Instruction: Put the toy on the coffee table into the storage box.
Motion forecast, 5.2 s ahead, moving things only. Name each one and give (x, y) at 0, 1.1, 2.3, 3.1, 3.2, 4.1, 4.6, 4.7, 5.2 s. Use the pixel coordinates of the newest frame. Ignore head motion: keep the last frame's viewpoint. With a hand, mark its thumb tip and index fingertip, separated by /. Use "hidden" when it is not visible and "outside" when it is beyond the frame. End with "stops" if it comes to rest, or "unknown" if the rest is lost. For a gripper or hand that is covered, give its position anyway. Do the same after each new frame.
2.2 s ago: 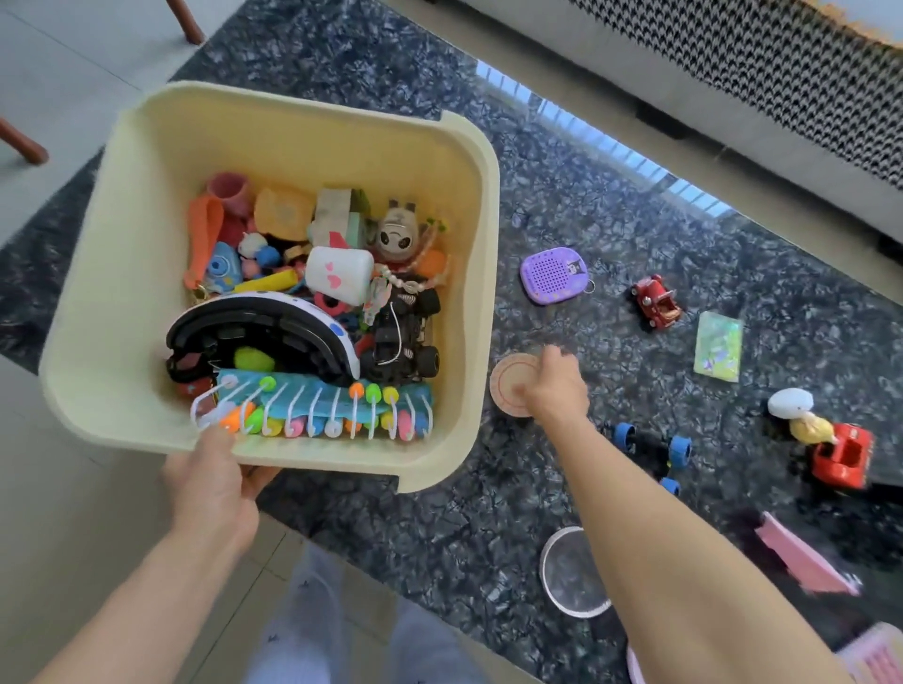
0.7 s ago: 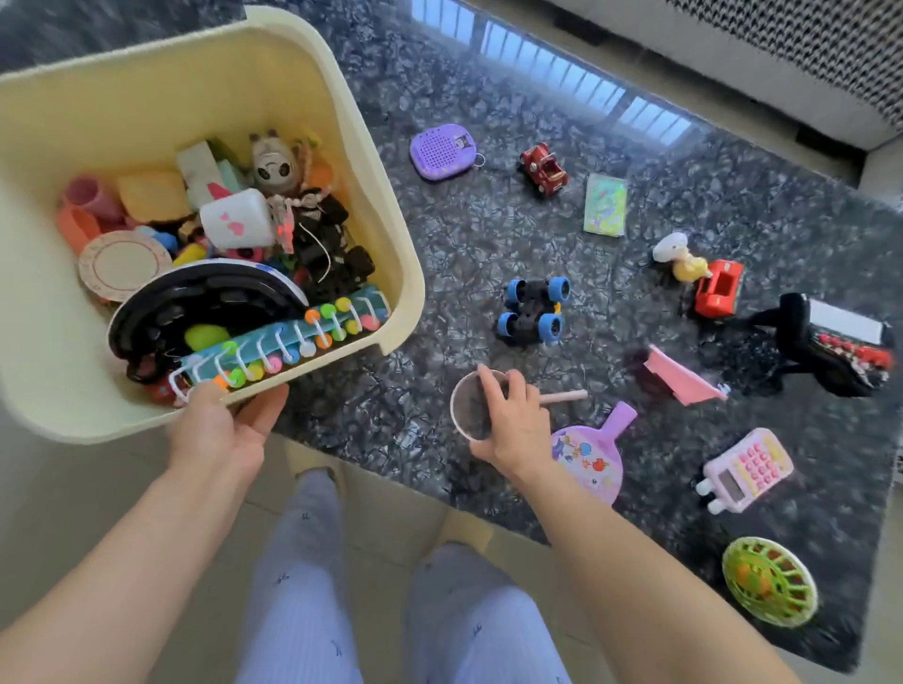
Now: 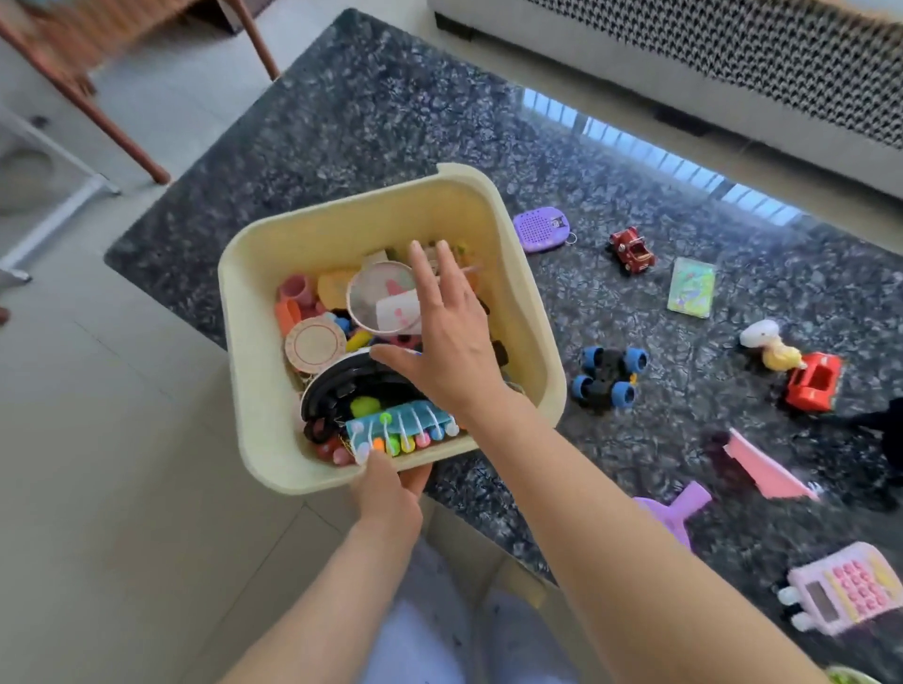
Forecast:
pale yellow storage box: (388, 331) (381, 323) (390, 330) (392, 332) (394, 331) (383, 342) (515, 414) (534, 424) (540, 436)
small pale pink toy net: (385, 298) (379, 280) stops
purple cartoon toy pan: (666, 522) (607, 500) (331, 317) stops
toy truck with blue wheels: (610, 377) (610, 377) (595, 380) (640, 350) (614, 331) (672, 362) stops
green cage rattle: (851, 677) (851, 677) (851, 677) (851, 677) (851, 677) (851, 677) (851, 677) (851, 677) (877, 622)
left hand: (387, 442)/(383, 433) (391, 455)/(382, 433) (390, 452)/(385, 444) (390, 456)/(389, 447) (391, 450)/(395, 443) (417, 455)/(403, 448) (536, 532)/(536, 520) (553, 546)/(551, 531) (577, 575)/(557, 551)
right hand: (373, 348)/(414, 247) (666, 513)/(670, 498) (599, 343)/(621, 314) (611, 370)/(635, 350) (583, 357)/(612, 327) (637, 424)/(631, 392) (830, 626)/(842, 593) (823, 675)/(860, 623) (849, 616)/(901, 568)

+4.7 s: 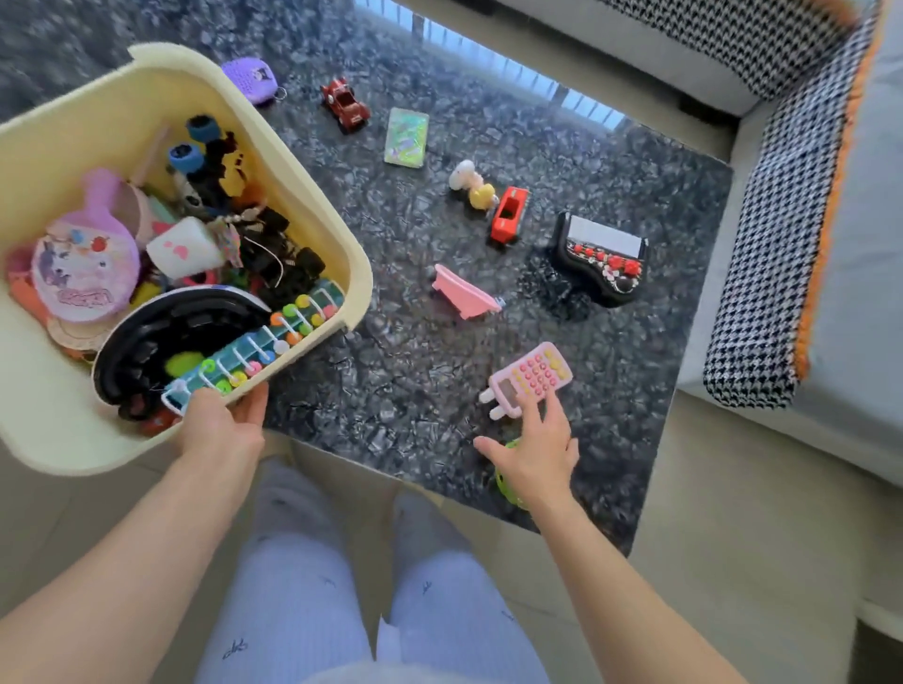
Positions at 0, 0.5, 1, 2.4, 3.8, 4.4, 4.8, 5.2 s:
pale yellow storage box: (167, 261) (195, 279) (216, 265) (201, 249) (215, 248) (201, 251) (191, 243) (185, 243)
green cage rattle: (511, 477) (487, 378) (89, 260) (82, 151) stops
pink toy bathtub: (466, 293) (466, 293) (466, 293) (301, 264) (283, 286) stops
pink toy calculator: (528, 379) (528, 379) (528, 379) (528, 379) (109, 311) (137, 321) stops
left hand: (226, 384)/(218, 369) (255, 406)/(248, 393) (200, 389)/(199, 379) (190, 366)/(180, 359) (171, 357)/(165, 346) (174, 368)/(168, 358) (175, 361)/(165, 367) (182, 362)/(160, 362)
right hand: (476, 436)/(514, 395) (462, 375)/(510, 333) (74, 228)/(169, 204) (305, 292)/(283, 270) (142, 327)/(104, 302) (286, 248)/(256, 227) (551, 267)/(579, 219) (551, 280)/(565, 231)

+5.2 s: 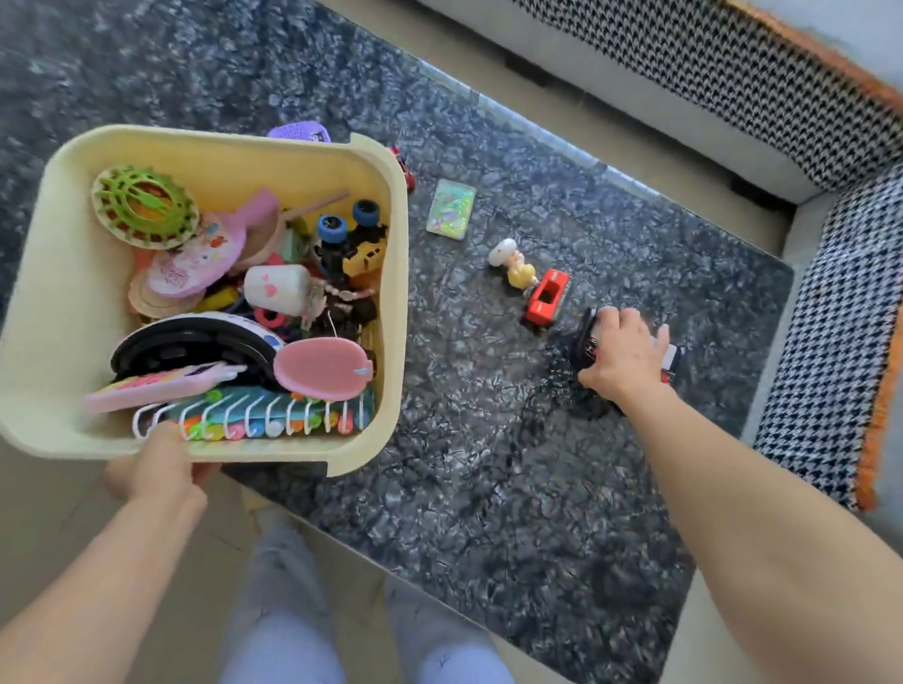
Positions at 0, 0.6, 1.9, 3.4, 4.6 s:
pale yellow storage box: (212, 299) (236, 320) (167, 280) (153, 229) (51, 129)
black toy piano: (624, 353) (224, 243) (77, 117) stops
boxy red toy vehicle: (547, 298) (547, 298) (546, 290) (315, 225) (315, 225)
small yellow and white doll: (512, 264) (512, 264) (512, 264) (496, 262) (149, 58)
small dark red toy car: (404, 169) (404, 169) (404, 169) (404, 169) (378, 160)
left hand: (185, 425)/(166, 417) (186, 430)/(178, 427) (373, 315)/(335, 272) (278, 367)/(286, 293) (131, 265)/(167, 211)
right hand: (585, 372)/(605, 322) (204, 293)/(203, 195) (507, 298)/(520, 269) (484, 284)/(484, 251) (366, 184)/(385, 135)

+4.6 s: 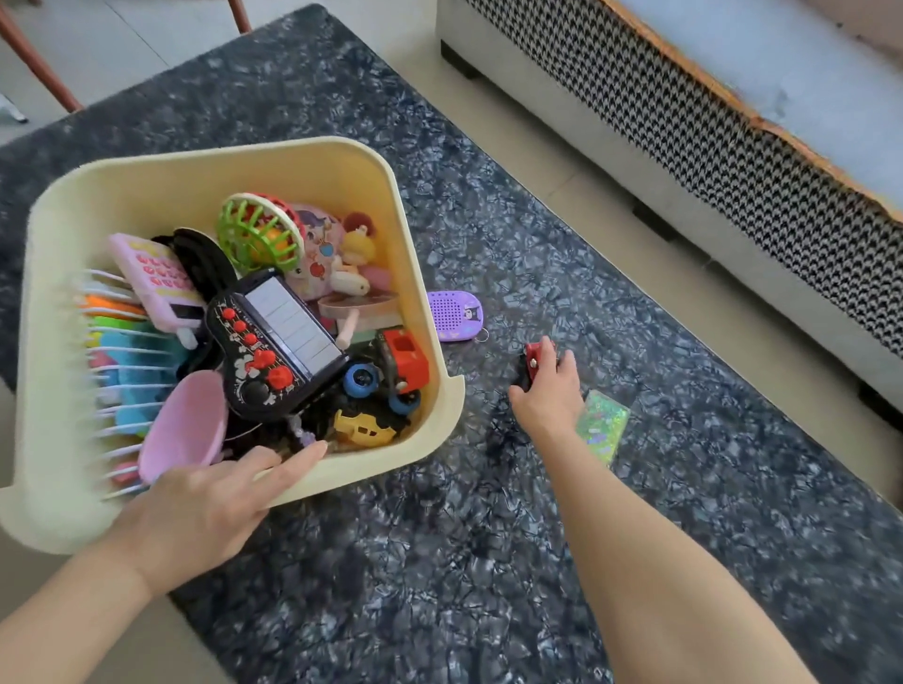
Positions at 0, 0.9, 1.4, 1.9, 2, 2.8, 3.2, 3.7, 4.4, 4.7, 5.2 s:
pale yellow storage box: (233, 331) (245, 330) (230, 308) (240, 293) (239, 292) (241, 292) (234, 287) (235, 290) (218, 310) (158, 419) (164, 431)
small dark red toy car: (533, 361) (293, 256) stops
flat purple keychain toy: (454, 315) (457, 309) (458, 307) (465, 343) (471, 365) (197, 273) stops
translucent green card case: (602, 426) (602, 426) (602, 426) (602, 426) (602, 426) (602, 426) (602, 426) (601, 421) (412, 390) (234, 536) (194, 587)
left hand: (262, 497)/(321, 438) (260, 525)/(292, 435) (251, 470)/(283, 418) (249, 462)/(284, 411) (251, 459)/(283, 409) (248, 480)/(274, 406) (254, 458)/(282, 397) (263, 449)/(293, 401) (274, 464)/(287, 406) (169, 605)/(196, 537) outside/(34, 529)
right hand: (515, 386)/(548, 338) (352, 207)/(368, 172) (446, 314)/(468, 282) (459, 357)/(482, 331) (455, 372)/(486, 366) (303, 232)/(297, 218) (551, 376)/(540, 363) (567, 432)/(623, 441) (426, 413)/(433, 406) (268, 544)/(261, 509) (146, 595)/(192, 569)

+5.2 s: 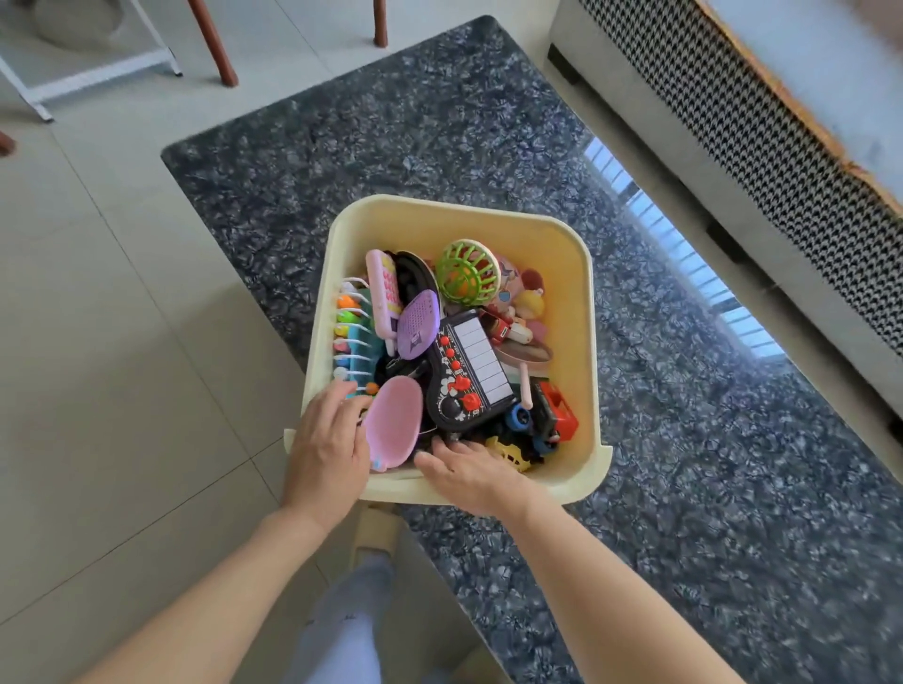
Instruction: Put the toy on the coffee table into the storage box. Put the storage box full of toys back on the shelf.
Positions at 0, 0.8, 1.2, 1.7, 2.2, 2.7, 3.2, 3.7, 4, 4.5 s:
pale yellow storage box: (454, 353) (447, 391) (370, 551) outside hidden hidden hidden hidden hidden hidden
left hand: (356, 420)/(361, 405) (281, 408)/(273, 432) (156, 674)/outside outside unknown
right hand: (426, 460)/(432, 454) (593, 418)/(596, 446) (545, 484)/(560, 516) outside outside unknown

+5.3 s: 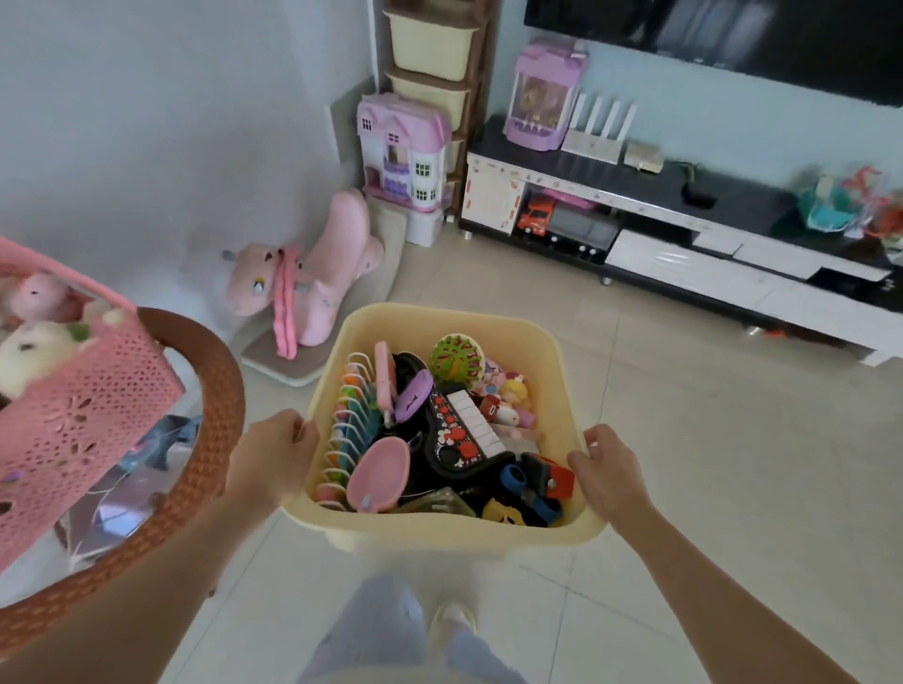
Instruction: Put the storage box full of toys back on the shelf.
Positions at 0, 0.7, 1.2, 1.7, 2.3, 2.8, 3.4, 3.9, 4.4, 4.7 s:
pale yellow storage box: (444, 430) (441, 194) (440, 95) outside outside outside outside outside stops
left hand: (310, 413)/(305, 441) (360, 170)/(355, 187) (371, 81)/(371, 94) outside outside outside outside outside outside outside
right hand: (575, 450)/(578, 441) (521, 214)/(524, 211) (504, 102)/(505, 99) (462, 9)/(463, 6) outside outside outside outside outside outside

